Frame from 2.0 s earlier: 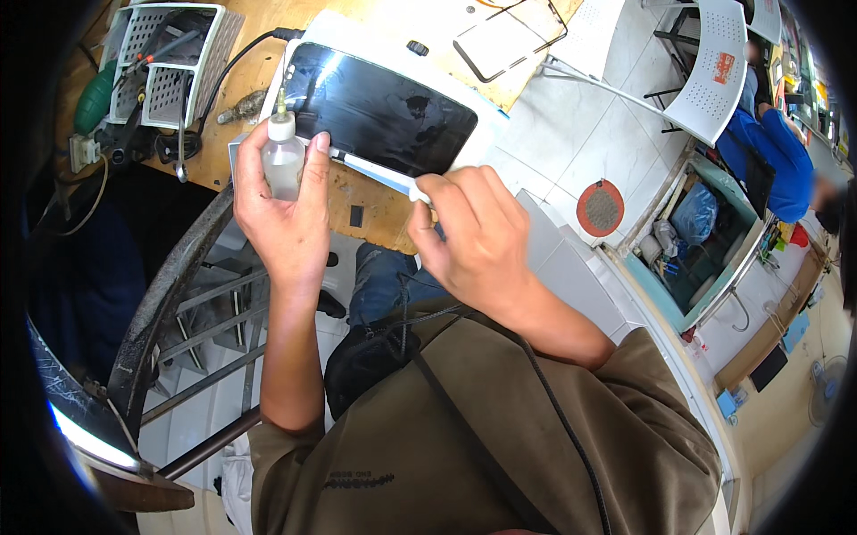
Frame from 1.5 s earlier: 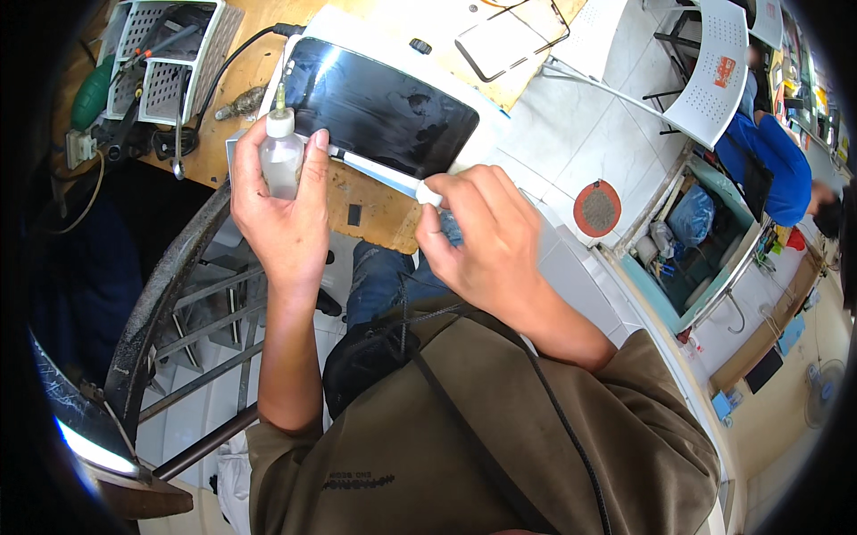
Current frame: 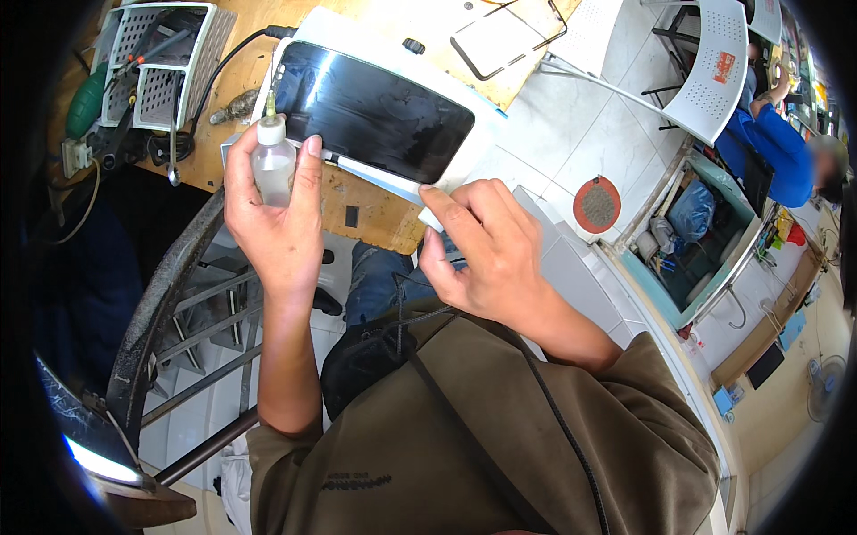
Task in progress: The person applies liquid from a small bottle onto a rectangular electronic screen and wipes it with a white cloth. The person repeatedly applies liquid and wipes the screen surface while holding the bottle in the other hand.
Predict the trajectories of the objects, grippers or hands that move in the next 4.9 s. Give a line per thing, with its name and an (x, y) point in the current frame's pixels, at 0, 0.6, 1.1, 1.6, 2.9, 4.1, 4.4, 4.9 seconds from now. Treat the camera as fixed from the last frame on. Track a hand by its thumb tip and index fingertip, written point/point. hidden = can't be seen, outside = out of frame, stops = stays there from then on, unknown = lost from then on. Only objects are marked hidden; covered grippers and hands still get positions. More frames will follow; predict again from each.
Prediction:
small clear needle-tip bottle: (273, 169) (275, 169) (279, 168) (286, 157) (390, 254) (334, 157) stops
small folded white cloth: (430, 219) (437, 196) (429, 179) (423, 186) (432, 126) (461, 176) (452, 181) (455, 183)
left hand: (312, 141)/(276, 127) (315, 139)/(276, 125) (317, 140)/(282, 122) (323, 133)/(284, 118) (411, 245)/(362, 227) (383, 126)/(314, 125) stops
right hand: (434, 229)/(421, 191) (437, 216)/(437, 185) (441, 203)/(440, 177) (436, 204)/(432, 184) (448, 139)/(441, 120) (479, 172)/(457, 170) (477, 176)/(456, 173) (476, 179)/(456, 177)

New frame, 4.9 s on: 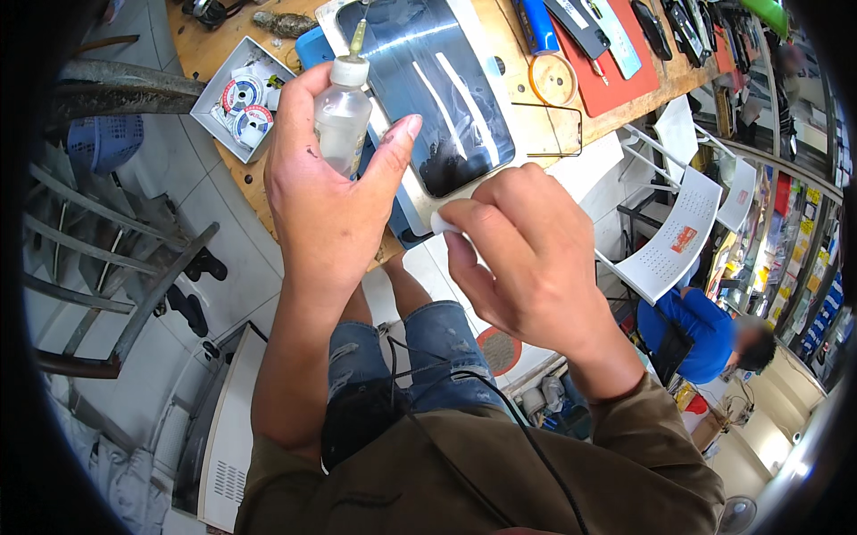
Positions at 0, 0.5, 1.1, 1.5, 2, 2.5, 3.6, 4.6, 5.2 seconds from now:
small clear needle-tip bottle: (341, 118) (341, 117) (339, 126) (338, 126) (352, 279) (280, 188) (322, 202) stops
small folded white cloth: (442, 222) (426, 190) (441, 252) (444, 252) (409, 274) hidden hidden hidden hidden
blue electric glue-remover tool: (537, 25) (537, 25) (537, 25) (537, 25) (537, 25) outside (421, 364) (426, 361) (427, 361)
left hand: (409, 123)/(346, 75) (410, 121)/(349, 75) (408, 124)/(347, 82) (404, 125)/(346, 80) (415, 276)/(371, 234) (335, 163)/(313, 162) (387, 190)/(346, 175) stops
right hand: (462, 231)/(453, 211) (447, 217)/(439, 190) (447, 272)/(434, 204) (454, 271)/(437, 212) (425, 295)/(428, 249) outside (428, 358)/(404, 289) stops

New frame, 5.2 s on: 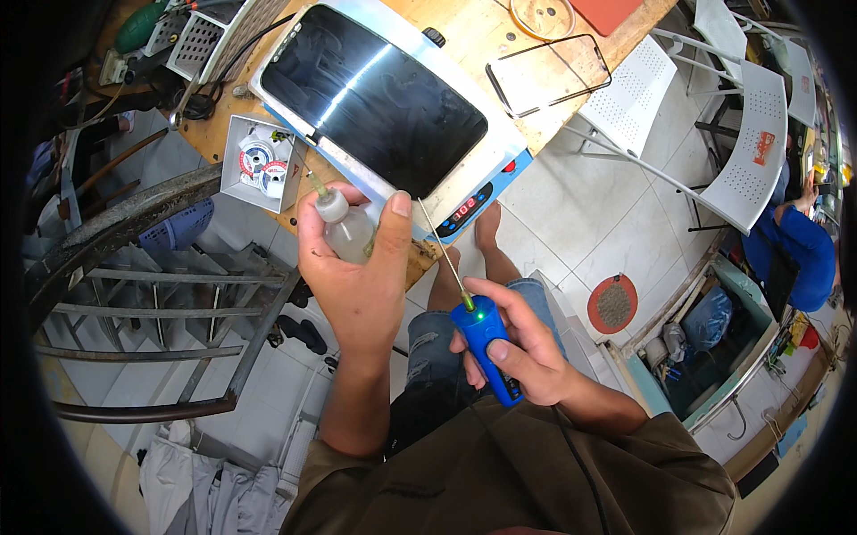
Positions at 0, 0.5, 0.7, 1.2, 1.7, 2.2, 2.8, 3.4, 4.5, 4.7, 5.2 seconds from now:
small clear needle-tip bottle: (345, 230) (320, 260) (315, 290) (341, 292) (300, 228) (329, 213) (397, 271) (342, 191) (348, 198) (349, 191) (350, 198)
small folded white cloth: hidden (349, 231) (344, 264) (386, 264) (532, 103) (483, 102) (506, 115) (448, 140) (463, 155) (380, 69) (442, 141)
blue electric glue-remover tool: (487, 350) (569, 273) outside outside outside stops
black phone screen on swivel plate: (374, 99) (374, 99) (374, 99) (374, 99) (374, 99) (367, 105) (367, 107) (361, 109) (360, 112) (362, 105) (354, 114)
left hand: (400, 199)/(359, 195) (362, 234)/(327, 217) (354, 262)/(317, 250) (396, 275)/(352, 263) (354, 193)/(320, 186) (360, 190)/(321, 158) (424, 276)/(396, 232) (379, 179)/(328, 137) (383, 176)/(333, 145) (382, 168)/(333, 139) (381, 170)/(330, 148)
right hand: (486, 345)/(462, 278) (554, 294)/(558, 191) outside outside (528, 142)/(526, 95) (482, 125)/(502, 85) (506, 142)/(506, 106) (461, 157)/(449, 123) (465, 152)/(446, 128) (416, 97)/(401, 70) (454, 138)/(436, 116)

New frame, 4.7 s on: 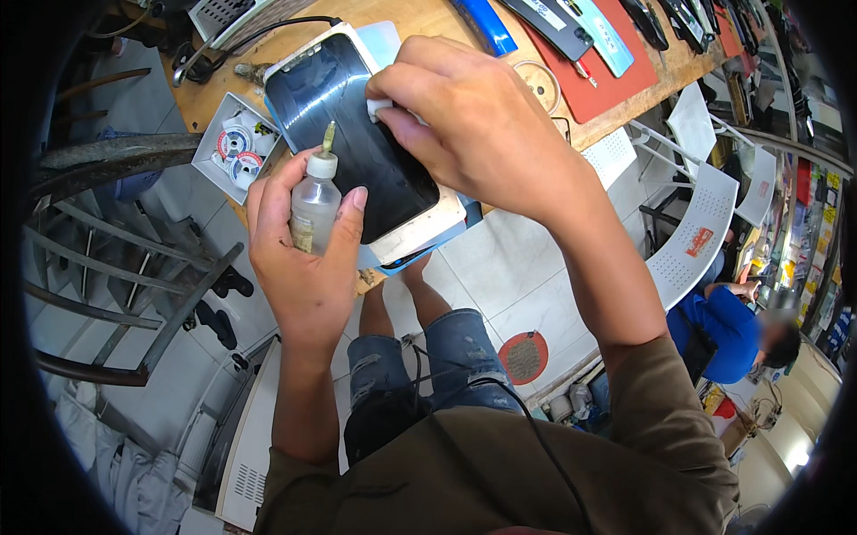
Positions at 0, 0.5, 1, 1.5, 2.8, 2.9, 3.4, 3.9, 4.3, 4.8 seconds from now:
small clear needle-tip bottle: (315, 207) (313, 214) (320, 212) (321, 210) (319, 224) (321, 223) (326, 210) (321, 213) (305, 216) (309, 215)
small folded white cloth: (379, 108) (411, 188) (406, 166) (362, 68) (414, 190) (405, 175) (370, 91) (367, 143) (359, 177) (385, 213)
left hand: (349, 195)/(314, 155) (347, 197)/(308, 162) (354, 197)/(318, 161) (363, 197)/(325, 157) (360, 210)/(321, 171) (358, 210)/(320, 171) (356, 200)/(321, 162) (349, 197)/(318, 161) (337, 200)/(308, 165) (341, 199)/(312, 169)
right hand: (400, 143)/(396, 115) (421, 187)/(413, 165) (418, 170)/(421, 152) (381, 94)/(378, 75) (413, 168)/(418, 153) (409, 163)/(410, 146) (392, 120)/(389, 100) (393, 164)/(403, 150) (381, 183)/(379, 166) (404, 215)/(412, 203)

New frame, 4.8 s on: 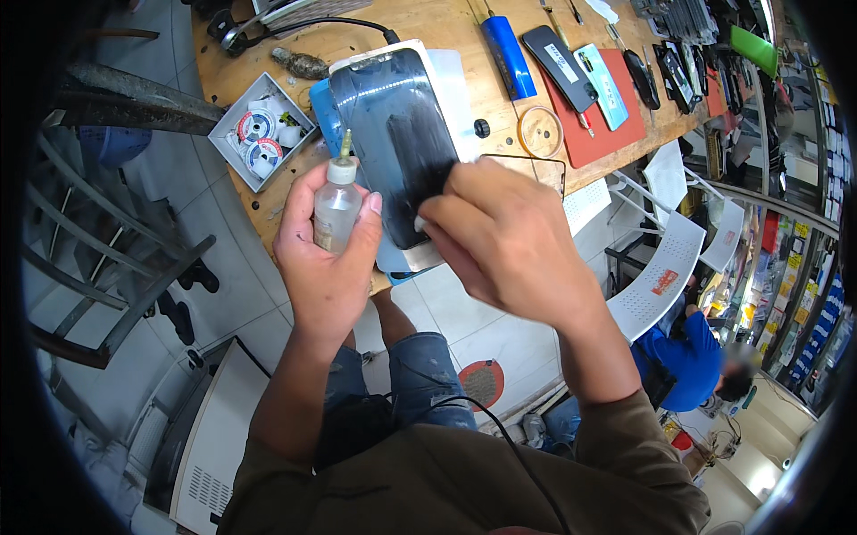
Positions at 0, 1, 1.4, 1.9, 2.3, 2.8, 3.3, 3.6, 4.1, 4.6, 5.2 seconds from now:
small clear needle-tip bottle: (336, 210) (336, 209) (336, 210) (341, 214) (343, 297) (323, 279) (341, 201) (337, 204) (347, 199) (347, 204) (353, 205)
small folded white cloth: (422, 222) (407, 168) (409, 186) (435, 214) (519, 161) (447, 195) (426, 132) (436, 167) (411, 126) (421, 211) (447, 178)
left hand: (372, 201)/(348, 165) (373, 201)/(348, 163) (376, 202)/(351, 166) (376, 206)/(350, 169) (362, 306)/(342, 259) (343, 288)/(326, 243) (381, 197)/(345, 154) (380, 198)/(342, 146) (385, 198)/(349, 143) (385, 201)/(352, 148) (390, 202)/(357, 147)
right hand: (438, 227)/(451, 217) (425, 193)/(442, 182) (428, 203)/(438, 187) (457, 220)/(454, 204) (513, 178)/(521, 146) (463, 209)/(465, 191) (446, 169)/(456, 157) (450, 180)/(452, 164) (429, 165)/(437, 153) (434, 223)/(444, 214) (463, 220)/(453, 186)

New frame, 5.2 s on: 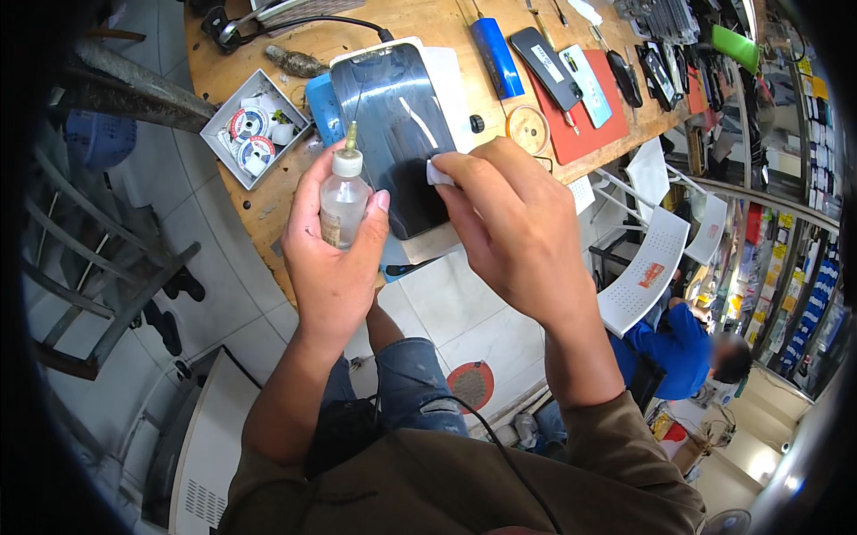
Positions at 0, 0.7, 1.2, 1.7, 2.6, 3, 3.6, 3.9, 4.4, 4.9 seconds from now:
small clear needle-tip bottle: (344, 203) (346, 210) (332, 212) (319, 165) (336, 255) (326, 291) (298, 186) (325, 172) stops
small folded white cloth: (438, 173) (379, 140) (422, 210) (393, 194) (527, 203) (491, 207) (406, 227) (412, 227) (433, 219) (474, 207)
black phone screen on swivel plate: (396, 138) (395, 133) (401, 138) (401, 136) (413, 141) stops
left hand: (380, 199)/(346, 146) (377, 213)/(348, 154) (366, 202)/(336, 156) (360, 145)/(334, 131) (354, 259)/(325, 206) (339, 305)/(325, 263) (341, 191)/(308, 150) (368, 177)/(337, 138) stops
right hand: (454, 213)/(444, 180) (393, 174)/(394, 153) (442, 224)/(435, 199) (413, 207)/(406, 183) (521, 216)/(532, 200) (480, 223)/(494, 198) (420, 233)/(435, 217) (421, 233)/(438, 223) (426, 245)/(437, 228) (453, 230)/(469, 223)

